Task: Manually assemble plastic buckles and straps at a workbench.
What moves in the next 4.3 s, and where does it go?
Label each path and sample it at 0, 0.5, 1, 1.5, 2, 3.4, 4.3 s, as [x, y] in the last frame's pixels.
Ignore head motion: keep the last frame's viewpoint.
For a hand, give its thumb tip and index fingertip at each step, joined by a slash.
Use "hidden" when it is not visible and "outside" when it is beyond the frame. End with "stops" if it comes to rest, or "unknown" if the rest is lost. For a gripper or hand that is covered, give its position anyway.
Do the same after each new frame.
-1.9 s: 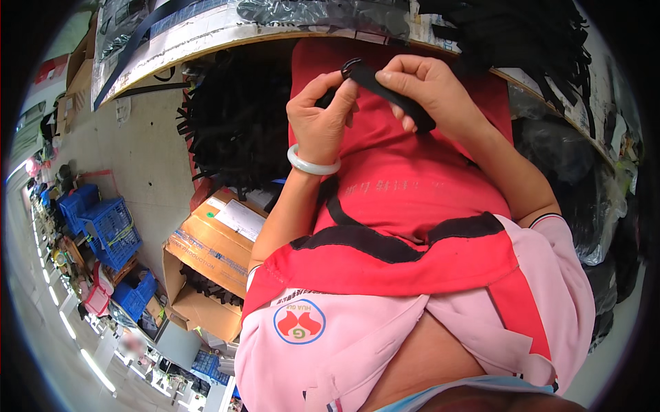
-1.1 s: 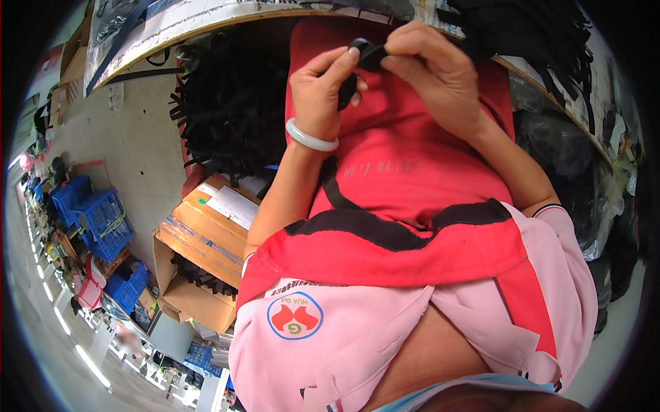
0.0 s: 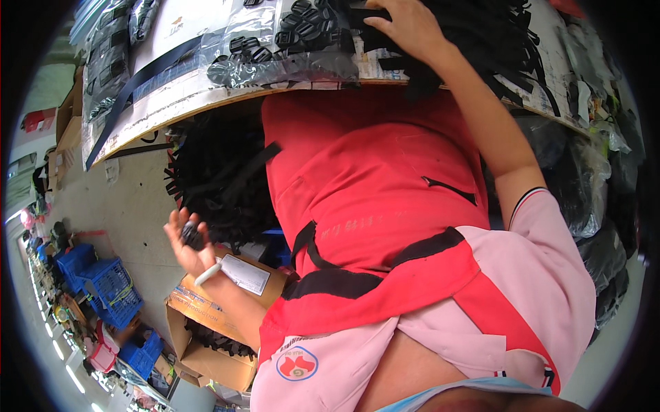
black webbing strap: [373, 16] [315, 126] [357, 146] [362, 155] [362, 141] [341, 142] [318, 141]
black plastic buckle: [190, 231] [304, 157] [317, 157] [321, 162] [314, 142] [298, 140] [309, 134]
left hand: [168, 227]/[175, 211] [325, 156]/[293, 114] [333, 163]/[316, 122] [342, 166]/[319, 121] [308, 142]/[316, 136] [291, 146]/[299, 130] [301, 137]/[309, 133]
right hand: [373, 17]/[380, 8] [330, 133]/[324, 121] [327, 144]/[328, 143] [333, 152]/[328, 143] [322, 131]/[327, 134] [319, 131]/[325, 145] [320, 142]/[322, 134]

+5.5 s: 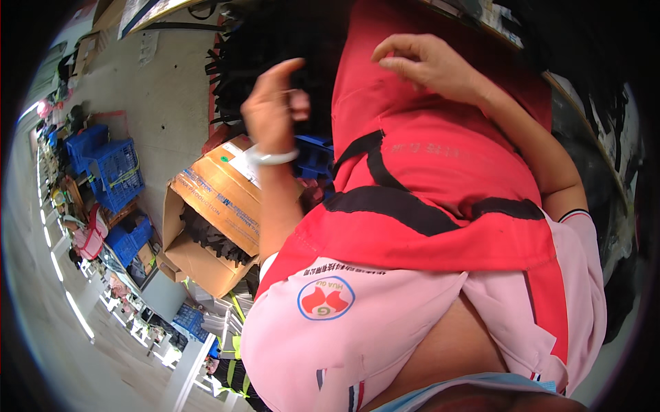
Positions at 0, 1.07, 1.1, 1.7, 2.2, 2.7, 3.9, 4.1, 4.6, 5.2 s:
black webbing strap: hidden hidden hidden hidden hidden hidden [475, 55] [489, 63] [449, 31] [409, 67]
black plastic buckle: hidden [398, 39] [402, 39] [434, 48] [450, 45] hidden outside [423, 4] [430, 10] [410, 53]
left hand: [282, 72]/[296, 65] [393, 31]/[410, 42] [391, 30]/[409, 38] [424, 46]/[428, 55] [444, 46]/[448, 58] outside/[448, 9] [413, 7]/outside [414, 10]/[419, 4] [425, 13]/[422, 10] [400, 60]/[403, 53]
right hand: [387, 64]/[381, 64] [555, 70]/[558, 54] [559, 71]/[562, 55] [540, 10]/outside unknown

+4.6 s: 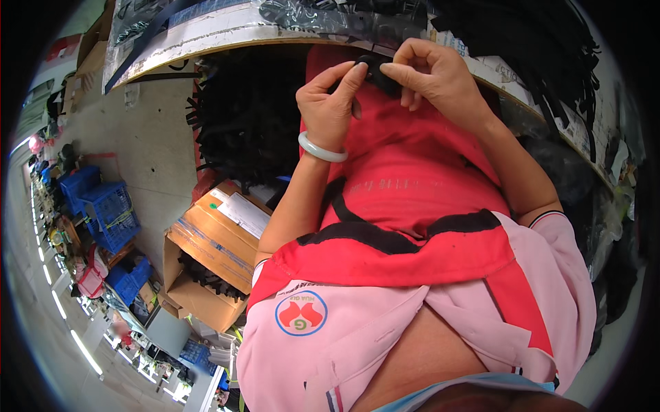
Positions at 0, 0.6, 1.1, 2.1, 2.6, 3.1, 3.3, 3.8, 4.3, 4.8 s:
black webbing strap: [386, 82] [354, 124] hidden hidden hidden hidden hidden hidden hidden hidden
black plastic buckle: [366, 65] [354, 110] hidden hidden hidden hidden hidden hidden hidden hidden
black webbing strap: hidden hidden hidden hidden [489, 73] [487, 64] [492, 67] [440, 107] [431, 106] [430, 110]
black plastic buckle: hidden hidden hidden [375, 87] [374, 96] [389, 90] [405, 92] [408, 73] [404, 77] [404, 83]
black plastic buckle: hidden hidden hidden [365, 119] hidden hidden hidden [375, 93] [378, 105] [380, 116]
left hand: [362, 69]/[361, 64] [344, 120]/[347, 112] [311, 113]/[297, 86] [376, 91]/[375, 90] [375, 96]/[373, 93] [392, 97]/[393, 88] [402, 98]/[404, 95] [406, 88]/[406, 81] [398, 90]/[398, 81] [394, 89]/[397, 83]
right hand: [389, 67]/[395, 71] [357, 95]/[362, 104] [335, 118]/[327, 118] [472, 67]/[463, 50] [488, 76]/[490, 61] [488, 68]/[487, 55] [495, 59]/[493, 52] [427, 78]/[425, 90] [419, 62]/[411, 50] [413, 74]/[403, 74]

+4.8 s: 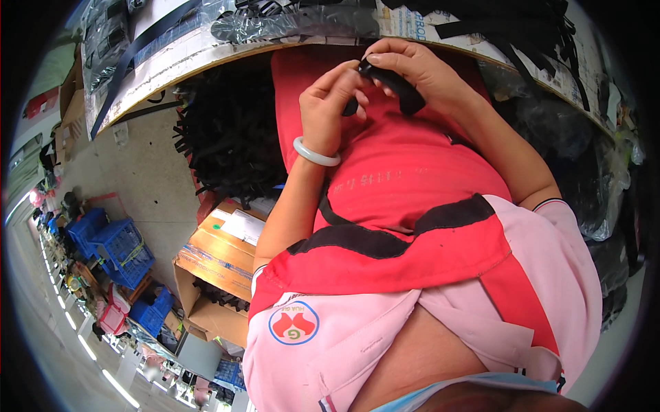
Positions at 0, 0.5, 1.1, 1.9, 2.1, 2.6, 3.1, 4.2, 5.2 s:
black webbing strap: [400, 89] [381, 71] [381, 92] [331, 110] [273, 118] hidden hidden hidden hidden
black plastic buckle: [366, 67] [365, 63] [369, 70] [285, 116] [206, 155] hidden hidden hidden hidden
black webbing strap: hidden hidden hidden hidden hidden [519, 62] [344, 100] [373, 96] [372, 95]
black plastic buckle: [350, 106] hidden hidden hidden hidden [310, 95] [347, 83] [340, 73] [340, 71]
left hand: [358, 75]/[361, 69] [361, 67]/[362, 57] [360, 78]/[360, 67] [269, 113]/[280, 101] [195, 160]/[189, 153] [308, 95]/[310, 77] [331, 80]/[340, 70] [350, 83]/[346, 69] [334, 84]/[338, 73]
right hand: [373, 55]/[364, 59] [392, 70]/[383, 63] [374, 73]/[375, 63] [363, 111]/[359, 111] [371, 97]/[354, 76] [463, 51]/[459, 39] [363, 102]/[340, 92] [353, 77]/[364, 93] [351, 69]/[346, 68]

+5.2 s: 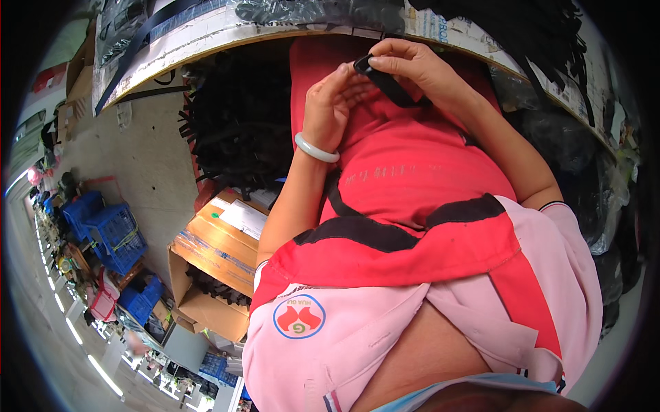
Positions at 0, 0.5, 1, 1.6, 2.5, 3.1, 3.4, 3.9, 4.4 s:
black webbing strap: [393, 90] [382, 77] [365, 104] hidden hidden hidden hidden hidden hidden
black plastic buckle: [363, 64] [369, 59] [364, 88] hidden hidden hidden hidden hidden hidden
handful of black plastic buckles: hidden hidden hidden hidden outside outside [400, 57] [400, 80] [399, 71]
black plastic buckle: hidden hidden hidden hidden hidden hidden [427, 31] [411, 51] [414, 33]
left hand: [356, 76]/[360, 66] [364, 67]/[363, 58] [348, 108]/[352, 99] [271, 122]/[262, 116] outside [393, 6]/outside [415, 30]/[423, 26] [407, 45]/[420, 60] [410, 39]/[418, 40]
right hand: [375, 62]/[369, 61] [384, 67]/[384, 57] [369, 71]/[371, 78] [363, 88]/[362, 86] [379, 90]/[375, 86] [417, 20]/[408, 13] [439, 36]/[431, 35] [467, 15]/outside [486, 17]/[489, 9]

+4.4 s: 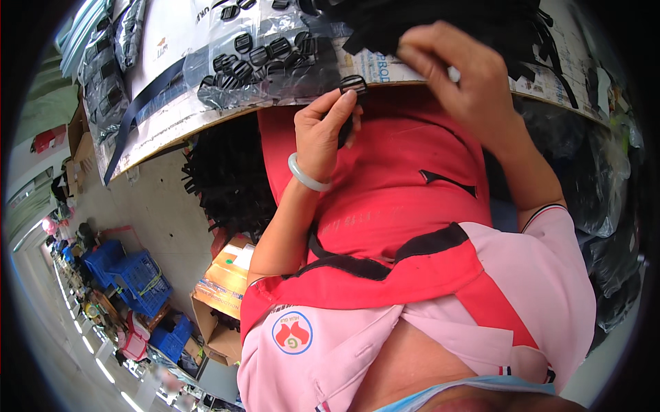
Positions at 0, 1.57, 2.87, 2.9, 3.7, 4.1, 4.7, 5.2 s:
handful of black plastic buckles: [345, 130] [325, 124] [219, 232] [232, 225] [336, 171] [336, 172] [333, 157] [315, 138]
black plastic buckle: [353, 85] [345, 102] hidden hidden hidden hidden hidden hidden
black webbing strap: [390, 43] [363, 115] hidden hidden hidden hidden hidden hidden
black plastic buckle: hidden hidden hidden hidden [336, 160] [348, 140] [345, 123] [334, 107]
black webbing strap: hidden hidden hidden hidden hidden hidden [380, 24] [375, 130]
left hand: [348, 95]/[360, 91] [345, 108]/[346, 102] [209, 205]/[200, 188] [218, 201]/[207, 181] [357, 167]/[342, 116] [337, 138]/[357, 152] [337, 126]/[346, 132] [334, 121]/[332, 110]
right hand: [406, 57]/[408, 44] [369, 110]/[363, 99] [329, 133]/[329, 135] [321, 143]/[320, 143] [347, 161]/[354, 163] [361, 136]/[353, 127] [397, 29]/[395, 17] [359, 111]/[359, 122]

